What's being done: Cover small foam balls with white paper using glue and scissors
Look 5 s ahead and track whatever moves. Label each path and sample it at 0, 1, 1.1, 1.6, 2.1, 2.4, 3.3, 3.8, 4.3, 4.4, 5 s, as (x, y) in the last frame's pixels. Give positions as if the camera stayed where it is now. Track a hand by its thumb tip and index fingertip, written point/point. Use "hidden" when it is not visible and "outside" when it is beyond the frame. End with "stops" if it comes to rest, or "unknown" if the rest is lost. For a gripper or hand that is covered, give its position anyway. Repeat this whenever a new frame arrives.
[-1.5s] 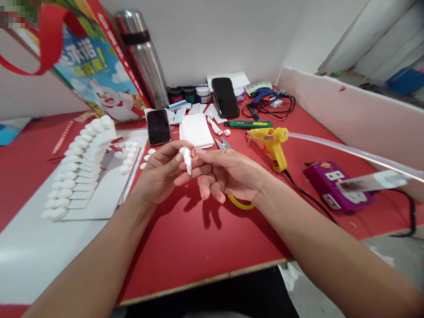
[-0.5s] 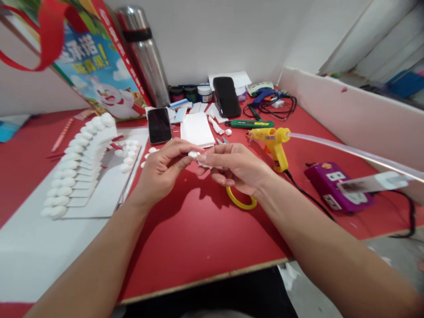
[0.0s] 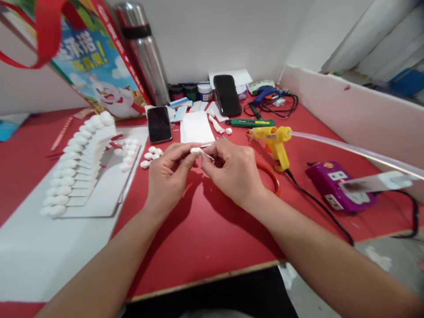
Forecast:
paper-wrapped white foam ball: (196, 151) (198, 159) (198, 160) (196, 160) (192, 157) (194, 159) (173, 163) (175, 160) (198, 161) stops
left hand: (199, 154)/(204, 146) (201, 162)/(205, 151) (201, 163)/(205, 154) (201, 162)/(202, 160) (198, 160)/(203, 151) (197, 160)/(205, 154) (180, 170)/(187, 161) (181, 167)/(190, 160) (201, 165)/(203, 161) stops
right hand: (202, 156)/(203, 159) (206, 160)/(204, 164) (206, 161)/(203, 164) (204, 160)/(200, 164) (201, 155)/(197, 162) (199, 149)/(199, 157) (215, 135)/(220, 142) (207, 143)/(213, 146) (201, 163)/(200, 157) (202, 163)/(201, 159) (202, 156)/(204, 157)

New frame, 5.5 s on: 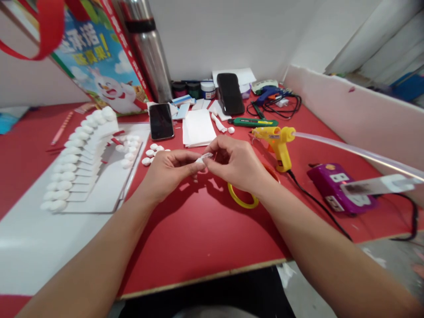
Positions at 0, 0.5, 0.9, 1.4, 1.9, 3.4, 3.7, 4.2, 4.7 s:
paper-wrapped white foam ball: (202, 160) (199, 159) (199, 160) (197, 156) (197, 152) (195, 149) (192, 147) (195, 149) (195, 148)
yellow hot glue gun: (278, 141) (278, 141) (278, 141) (278, 141) (278, 141) (287, 138) (259, 142) (245, 152) (244, 154)
left hand: (207, 166)/(207, 161) (205, 162)/(205, 157) (205, 165)/(206, 159) (203, 161)/(202, 151) (202, 155)/(200, 149) (201, 150)/(197, 149) (196, 149)/(193, 148) (200, 150)/(197, 147) (201, 150)/(199, 148)
right hand: (204, 160)/(208, 159) (201, 159)/(205, 163) (198, 160)/(205, 163) (199, 157)/(206, 160) (214, 134)/(218, 144) (265, 141)/(268, 156) (243, 150)/(240, 165) (228, 160)/(237, 180) (228, 162)/(231, 178)

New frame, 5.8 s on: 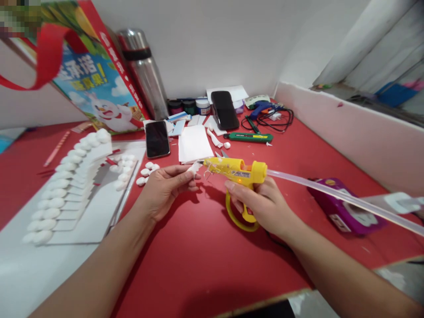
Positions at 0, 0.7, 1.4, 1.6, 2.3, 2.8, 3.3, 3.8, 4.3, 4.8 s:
yellow hot glue gun: (243, 176) (239, 178) (244, 176) (241, 177) (258, 162) (281, 159) (286, 164) stops
right hand: (225, 183)/(234, 203) (223, 187)/(235, 209) (227, 183)/(234, 203) (225, 184)/(231, 203) (244, 167)/(254, 185) (264, 163)/(285, 181) (285, 184)/(294, 176) (209, 172)/(201, 159) (202, 170)/(192, 167) (203, 173)/(192, 170)

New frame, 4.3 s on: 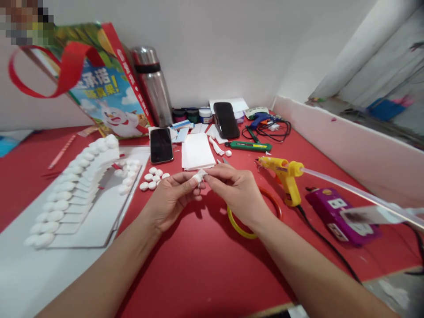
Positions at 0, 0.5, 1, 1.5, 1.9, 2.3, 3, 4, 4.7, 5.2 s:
paper-wrapped white foam ball: (199, 177) (199, 178) (197, 178) (196, 179) (195, 179) (192, 175) (193, 179) (195, 182) stops
left hand: (203, 178)/(203, 179) (203, 179)/(202, 180) (201, 178)/(200, 179) (201, 178)/(197, 181) (201, 180)/(198, 178) (196, 175)/(194, 175) (203, 184)/(195, 177) (207, 190)/(199, 181) (208, 195)/(201, 185) (205, 194)/(201, 185)
right hand: (206, 177)/(197, 174) (207, 180)/(196, 176) (207, 182)/(192, 175) (207, 186)/(193, 175) (205, 188)/(192, 174) (210, 181)/(196, 171) (212, 184)/(196, 180) (206, 183)/(201, 180) (205, 184)/(202, 185) (207, 185)/(205, 189)

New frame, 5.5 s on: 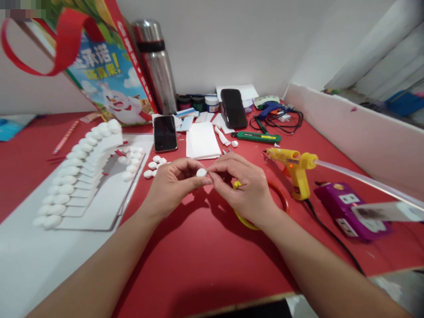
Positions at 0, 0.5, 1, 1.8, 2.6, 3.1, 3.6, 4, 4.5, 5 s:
left hand: (212, 181)/(206, 172) (212, 179)/(204, 171) (214, 185)/(209, 175) (205, 170)/(201, 165) stops
right hand: (213, 174)/(209, 178) (217, 176)/(206, 175) (218, 174)/(205, 175) (216, 178)/(197, 162) (214, 180)/(196, 168) (213, 182)/(198, 167) (210, 186)/(193, 160) (209, 188)/(193, 162) stops

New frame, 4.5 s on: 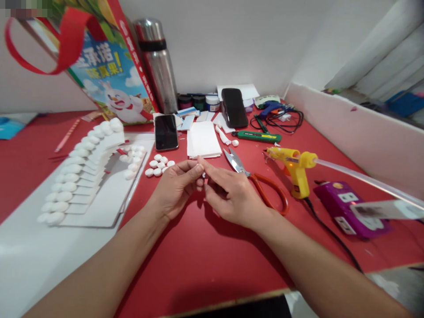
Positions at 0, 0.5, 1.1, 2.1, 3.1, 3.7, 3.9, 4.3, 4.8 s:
paper-wrapped white foam ball: (203, 172) (203, 172) (198, 165) (195, 164) (203, 170) (208, 167) (208, 167) (208, 171) (201, 163)
left hand: (210, 166)/(205, 171) (209, 166)/(205, 171) (200, 159)/(203, 165) (196, 158)/(196, 166) (212, 174)/(215, 168) (212, 170)/(210, 164) (212, 171)/(210, 165) (215, 177)/(217, 166) (206, 165)/(205, 162)
right hand: (209, 188)/(194, 161) (209, 188)/(194, 162) (210, 185)/(202, 146) (207, 190)/(194, 158) (207, 166)/(212, 174) (211, 168)/(214, 169) (211, 169)/(213, 170) (210, 165)/(212, 170) (251, 193)/(257, 186)

